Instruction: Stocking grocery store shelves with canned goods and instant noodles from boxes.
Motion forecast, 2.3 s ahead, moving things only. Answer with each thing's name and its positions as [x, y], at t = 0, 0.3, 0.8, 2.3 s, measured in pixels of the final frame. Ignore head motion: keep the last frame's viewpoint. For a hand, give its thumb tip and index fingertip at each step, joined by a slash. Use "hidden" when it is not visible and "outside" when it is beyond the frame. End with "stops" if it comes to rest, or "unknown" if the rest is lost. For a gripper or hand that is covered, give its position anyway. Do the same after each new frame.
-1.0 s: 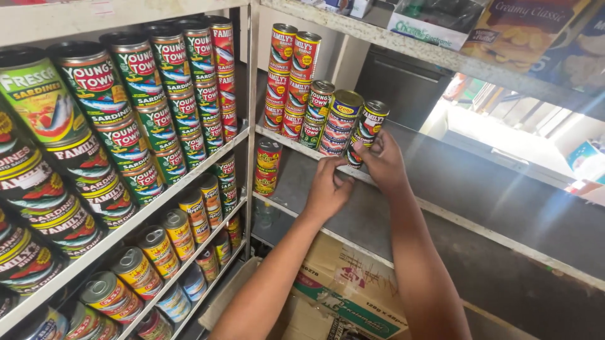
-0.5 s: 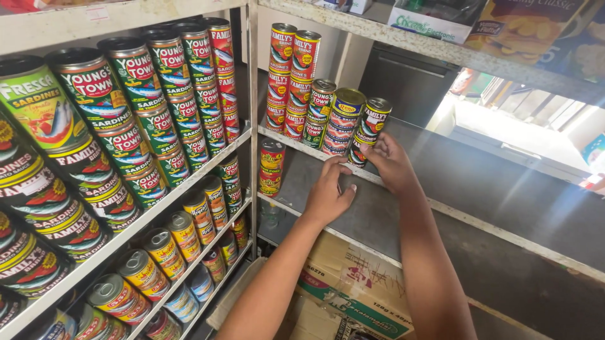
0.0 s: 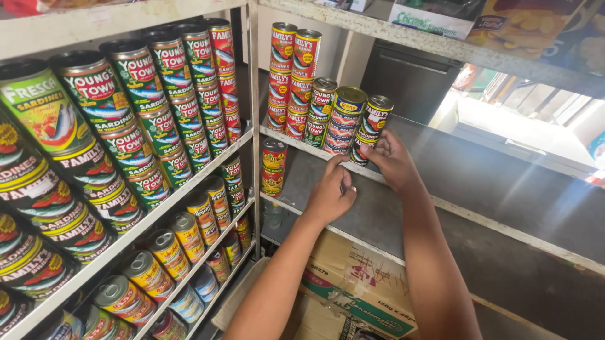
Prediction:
left hand: [353, 189]/[345, 181] [355, 189]/[344, 182] [353, 189]/[343, 183] [259, 280]/[259, 254]
right hand: [364, 146]/[367, 132] [364, 145]/[367, 133] [359, 149]/[363, 134] [266, 261]/[244, 240]

